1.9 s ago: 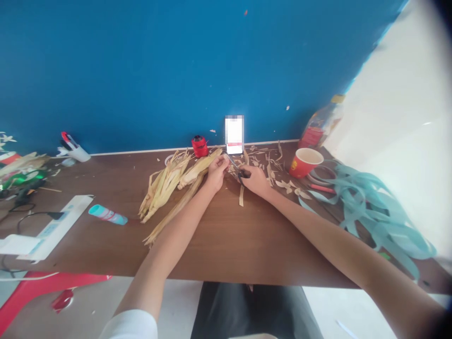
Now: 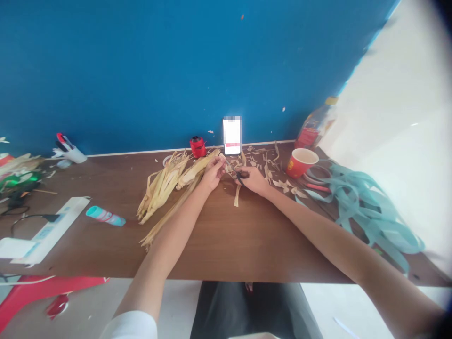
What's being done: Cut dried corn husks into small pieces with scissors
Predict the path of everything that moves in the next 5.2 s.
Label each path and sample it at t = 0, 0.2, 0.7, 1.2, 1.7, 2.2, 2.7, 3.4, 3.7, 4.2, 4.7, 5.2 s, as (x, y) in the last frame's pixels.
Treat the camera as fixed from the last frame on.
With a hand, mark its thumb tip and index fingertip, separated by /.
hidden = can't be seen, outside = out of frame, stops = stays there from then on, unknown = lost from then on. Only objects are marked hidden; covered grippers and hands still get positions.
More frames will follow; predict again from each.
black-handled scissors: (236, 172) (236, 172) (236, 171) (236, 171) (236, 171) (235, 171) (235, 170) (241, 165) (240, 165) (247, 162) stops
small dried corn husk piece: (225, 161) (225, 161) (226, 160) (226, 161) (226, 161) (224, 161) (223, 160) (229, 160) (233, 162) (240, 165) stops
left hand: (226, 159)/(222, 161) (227, 159)/(222, 161) (228, 160)/(224, 161) (228, 159)/(223, 161) (228, 160)/(223, 163) (225, 159)/(223, 159) (223, 159)/(221, 159) (229, 160)/(225, 158) (233, 163)/(231, 160) (240, 170)/(238, 165) (242, 177)/(243, 165) (238, 163)/(240, 172)
right hand: (236, 182)/(233, 177) (236, 180)/(233, 176) (237, 179)/(234, 176) (238, 178)/(234, 174) (239, 178)/(234, 174) (239, 177)/(234, 173) (242, 177)/(236, 173) (242, 174)/(238, 168) (242, 174)/(238, 167) (244, 170)/(244, 158) stops

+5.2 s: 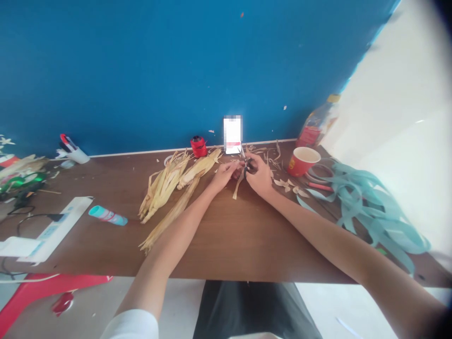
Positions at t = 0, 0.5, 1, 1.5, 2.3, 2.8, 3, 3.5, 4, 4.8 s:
black-handled scissors: (246, 163) (245, 163) (240, 168) (238, 169) (240, 165) (239, 166) (237, 168) (237, 169) (242, 165) (246, 163)
small dried corn husk piece: (241, 164) (234, 161) (229, 162) (228, 162) (228, 160) (230, 161) (228, 160) (225, 161) (235, 163) (241, 165)
left hand: (239, 162)/(241, 171) (234, 161)/(234, 161) (230, 160)/(228, 162) (231, 160)/(228, 163) (229, 159)/(227, 158) (231, 160)/(230, 161) (230, 161)/(228, 160) (225, 158)/(225, 161) (237, 164)/(237, 165) (241, 167)/(242, 174)
right hand: (245, 170)/(245, 155) (243, 170)/(243, 161) (240, 176)/(236, 168) (241, 176)/(236, 169) (244, 173)/(239, 167) (242, 174)/(237, 169) (241, 175)/(237, 170) (242, 176)/(236, 171) (243, 172)/(239, 167) (247, 172)/(242, 159)

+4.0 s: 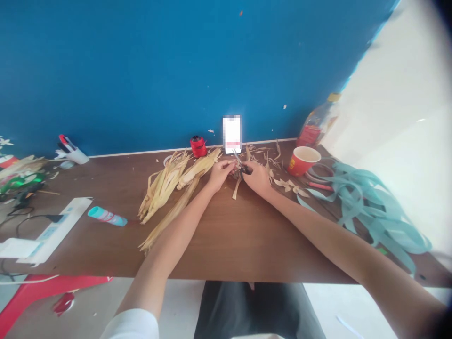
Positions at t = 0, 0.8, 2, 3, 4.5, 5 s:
left hand: (237, 163)/(237, 165) (241, 167)/(242, 174) (237, 165)/(236, 168) (239, 164)/(240, 170) (229, 157)/(229, 164) (229, 156)/(230, 164)
right hand: (243, 172)/(239, 167) (247, 172)/(242, 159) (244, 170)/(243, 159) (243, 169)/(243, 158) (240, 175)/(234, 170) (243, 175)/(235, 170)

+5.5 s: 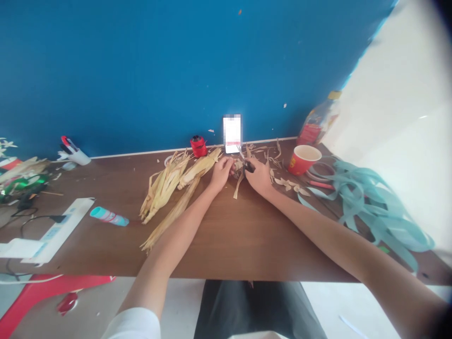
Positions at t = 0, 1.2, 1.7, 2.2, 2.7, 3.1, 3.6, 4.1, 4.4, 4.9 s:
black-handled scissors: (245, 162) (251, 158) (248, 160) (250, 160) (249, 160) (249, 160) (240, 167) stops
small dried corn husk piece: (233, 160) (242, 164) (242, 162) (243, 165) (241, 164) (242, 165) (229, 159) (225, 158) stops
left hand: (232, 159)/(235, 163) (237, 171)/(246, 160) (239, 164)/(245, 162) (244, 170)/(244, 170) (241, 167)/(242, 169) (239, 166)/(240, 170) (228, 156)/(229, 163) stops
right hand: (246, 169)/(242, 161) (243, 164)/(249, 154) (242, 167)/(246, 157) (246, 166)/(247, 155) (245, 167)/(247, 155) (245, 167)/(246, 156) (241, 174)/(238, 167) (240, 176)/(235, 170) stops

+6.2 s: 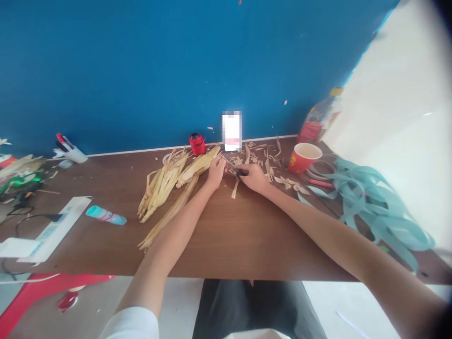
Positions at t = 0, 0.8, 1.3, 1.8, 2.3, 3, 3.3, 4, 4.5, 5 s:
black-handled scissors: (236, 169) (249, 158) (248, 158) (248, 159) (243, 162) (237, 167) stops
small dried corn husk piece: (224, 158) (238, 161) (241, 163) (239, 161) (232, 159) (227, 157) (227, 158) (226, 158) (224, 159) (222, 160)
left hand: (226, 159)/(223, 166) (238, 162)/(236, 164) (242, 167)/(240, 167) (240, 162)/(237, 164) (234, 158)/(233, 162) (230, 155)/(230, 162) (229, 155)/(230, 162) (227, 158)/(225, 163) (226, 159)/(224, 164) (225, 159)/(219, 167)
right hand: (240, 175)/(234, 172) (243, 164)/(245, 153) (245, 165)/(246, 154) (242, 166)/(244, 155) (241, 169)/(239, 163) (241, 174)/(235, 167) (241, 173)/(234, 167) (240, 173)/(234, 168) stops

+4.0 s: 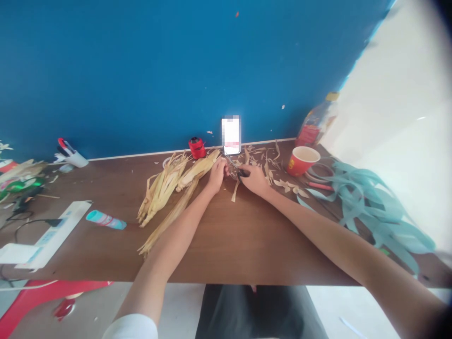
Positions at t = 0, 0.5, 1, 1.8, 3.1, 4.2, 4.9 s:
black-handled scissors: (236, 169) (236, 172) (235, 173) (247, 162) (249, 162) (237, 176) (236, 179)
small dried corn husk piece: (225, 161) (224, 162) (222, 163) (238, 165) (231, 161) (224, 162) (236, 164)
left hand: (227, 161)/(225, 167) (226, 162)/(224, 168) (225, 162)/(219, 170) (239, 166)/(235, 168) (233, 163)/(231, 165) (225, 159)/(224, 164) (237, 165)/(236, 168)
right hand: (239, 176)/(234, 171) (240, 177)/(234, 173) (240, 178)/(234, 174) (242, 168)/(243, 159) (245, 167)/(248, 158) (246, 181)/(244, 179) (237, 169)/(236, 174)

